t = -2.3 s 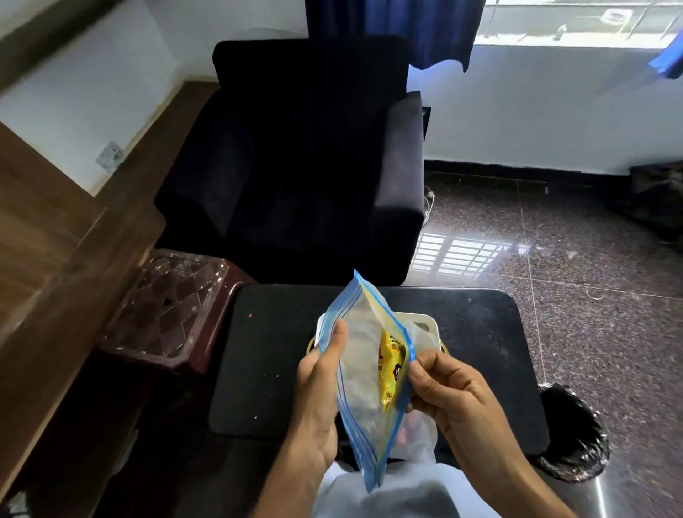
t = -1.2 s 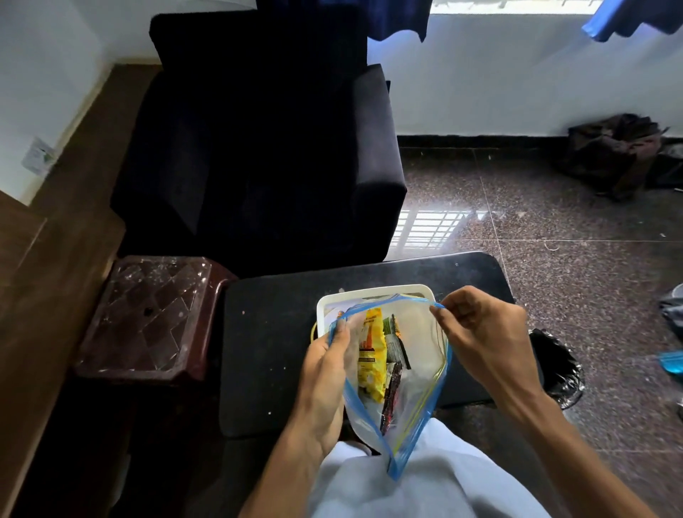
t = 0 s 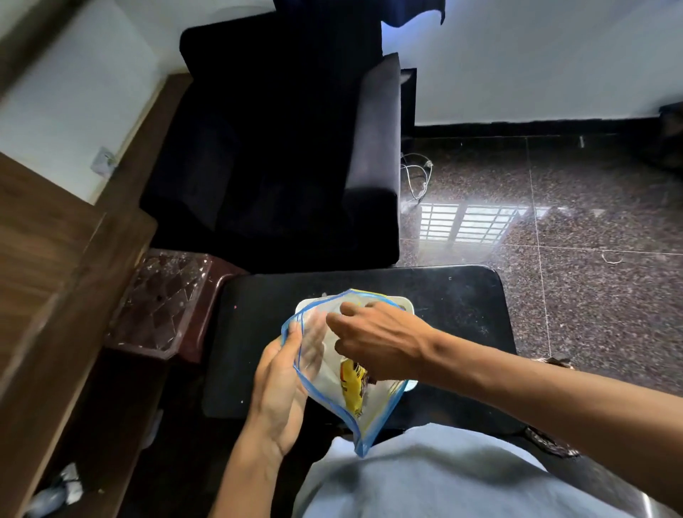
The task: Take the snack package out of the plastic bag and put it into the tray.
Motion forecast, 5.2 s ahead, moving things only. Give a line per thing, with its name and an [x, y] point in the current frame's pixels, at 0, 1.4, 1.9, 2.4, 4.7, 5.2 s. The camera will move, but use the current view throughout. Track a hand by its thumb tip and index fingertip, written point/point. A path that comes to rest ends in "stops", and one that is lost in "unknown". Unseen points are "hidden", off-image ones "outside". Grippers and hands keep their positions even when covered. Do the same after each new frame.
clear plastic zip bag with blue seal: [344, 374] hidden hidden [318, 389] [285, 382] [326, 371]
yellow Zoff soya chunks packet: [353, 385] [473, 321] [463, 340] [459, 359] stops
green Let's Try snack packet: hidden hidden hidden hidden [323, 320] [477, 291]
dark brown Haldiram's Mixture packet: hidden hidden hidden hidden [277, 389] [347, 365]
right hand: [350, 347]/[353, 352] [493, 307]/[501, 314] [478, 346]/[482, 352] [478, 384]/[485, 383] [343, 301]/[350, 312] [492, 283]/[492, 292]

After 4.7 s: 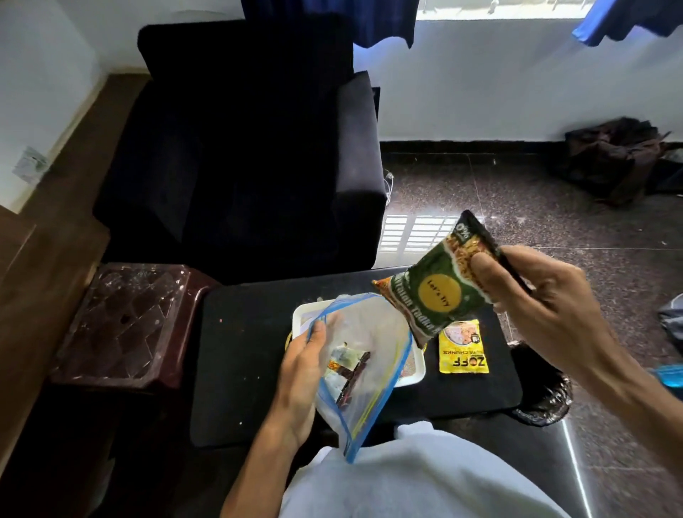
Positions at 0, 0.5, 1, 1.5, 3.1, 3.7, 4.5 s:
clear plastic zip bag with blue seal: [357, 368] [405, 349] [405, 353] [406, 358] [345, 387] [358, 364] [419, 389]
green Let's Try snack packet: [443, 283] [488, 276] [456, 307] [451, 316] stops
dark brown Haldiram's Mixture packet: [350, 377] [450, 318] [451, 316] [453, 314] [332, 397] [541, 269] [467, 368]
left hand: [323, 321]/[346, 322] [358, 321]/[378, 308] unknown
right hand: [480, 256]/[464, 274] [504, 265]/[502, 275] [467, 308]/[467, 318] [467, 336]/[462, 334] [358, 377]/[334, 383] [552, 267]/[540, 249] [465, 369]/[464, 361]

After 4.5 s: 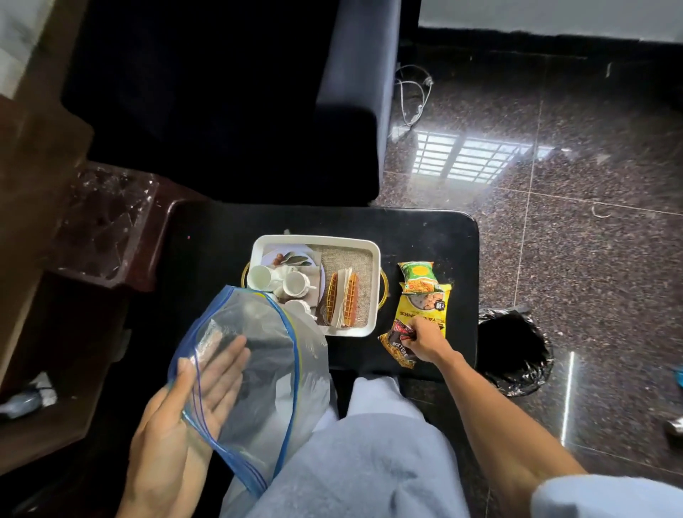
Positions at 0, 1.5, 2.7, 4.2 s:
clear plastic zip bag with blue seal: [256, 385] [247, 393] [403, 383] [517, 355]
dark brown Haldiram's Mixture packet: [400, 343] [420, 335] stops
left hand: [188, 357]/[239, 341] [216, 371]/[250, 364] [403, 371]/[400, 359] [517, 355]/[508, 343]
right hand: [406, 340]/[410, 331] [248, 373]/[260, 326] [422, 435]/[409, 396] [524, 369]/[534, 366]

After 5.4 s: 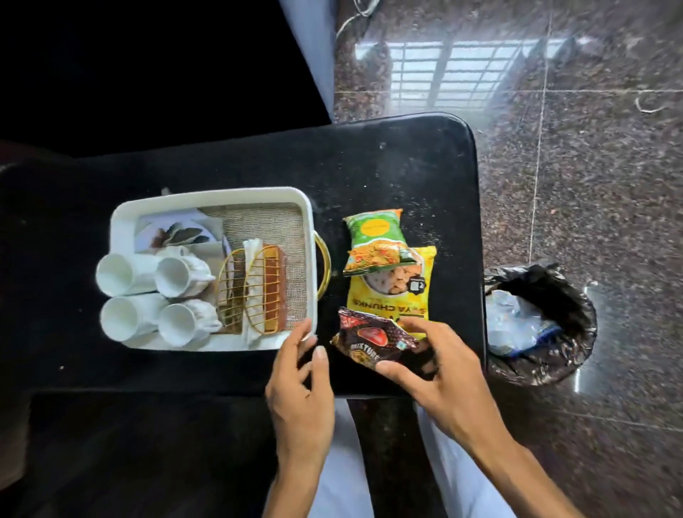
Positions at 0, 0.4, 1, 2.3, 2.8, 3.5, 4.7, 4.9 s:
green Let's Try snack packet: [377, 241] [377, 241] [377, 241] [377, 241] [375, 237] [296, 213] [205, 201] [196, 200]
dark brown Haldiram's Mixture packet: [372, 340] [367, 343] [158, 246] [126, 210] stops
left hand: [316, 350]/[311, 320] [340, 346]/[326, 317] [136, 273]/[97, 235] [181, 232]/[190, 222] [354, 252]/[358, 235] [257, 203]/[234, 165] [168, 206]/[180, 208] [158, 207]/[175, 202]
right hand: [380, 366]/[395, 321] [375, 349]/[378, 333] [138, 269]/[158, 230] [254, 253]/[260, 242] [382, 233]/[408, 239] [299, 226]/[309, 175] [181, 200]/[217, 185] [183, 201]/[216, 174]

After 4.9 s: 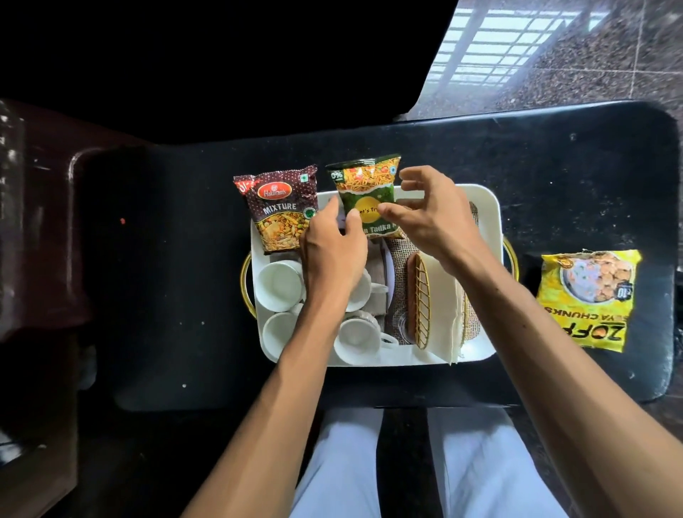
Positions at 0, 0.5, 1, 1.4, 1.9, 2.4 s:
yellow Zoff soya chunks packet: [588, 299] [588, 299] [600, 299] [640, 305] [592, 161] [467, 184]
left hand: [354, 210]/[363, 203] [574, 274]/[563, 244] [571, 294]/[567, 269] [619, 288]/[647, 227] [540, 175]/[533, 165] [430, 193]/[410, 164]
right hand: [378, 202]/[402, 168] [590, 278]/[593, 261] [603, 312]/[627, 284] [635, 299]/[638, 271] [631, 186]/[661, 161] [487, 186]/[497, 172]

